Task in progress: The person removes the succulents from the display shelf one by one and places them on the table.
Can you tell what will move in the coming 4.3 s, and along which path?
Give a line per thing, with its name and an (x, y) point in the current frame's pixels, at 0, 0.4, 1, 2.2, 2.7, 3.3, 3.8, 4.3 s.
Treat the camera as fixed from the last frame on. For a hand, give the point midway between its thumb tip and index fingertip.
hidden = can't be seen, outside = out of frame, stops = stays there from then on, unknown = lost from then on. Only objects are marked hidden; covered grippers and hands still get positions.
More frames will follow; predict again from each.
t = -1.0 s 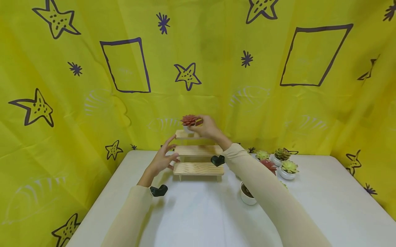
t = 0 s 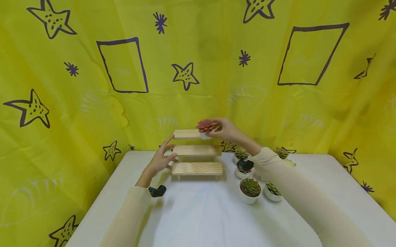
pink-red succulent in white pot: (206, 129) (221, 137) (256, 147) (299, 169) (298, 179) (298, 184) stops
right hand: (209, 130) (225, 138) (259, 148) (304, 168) (305, 179) (304, 185) (303, 186) (304, 183)

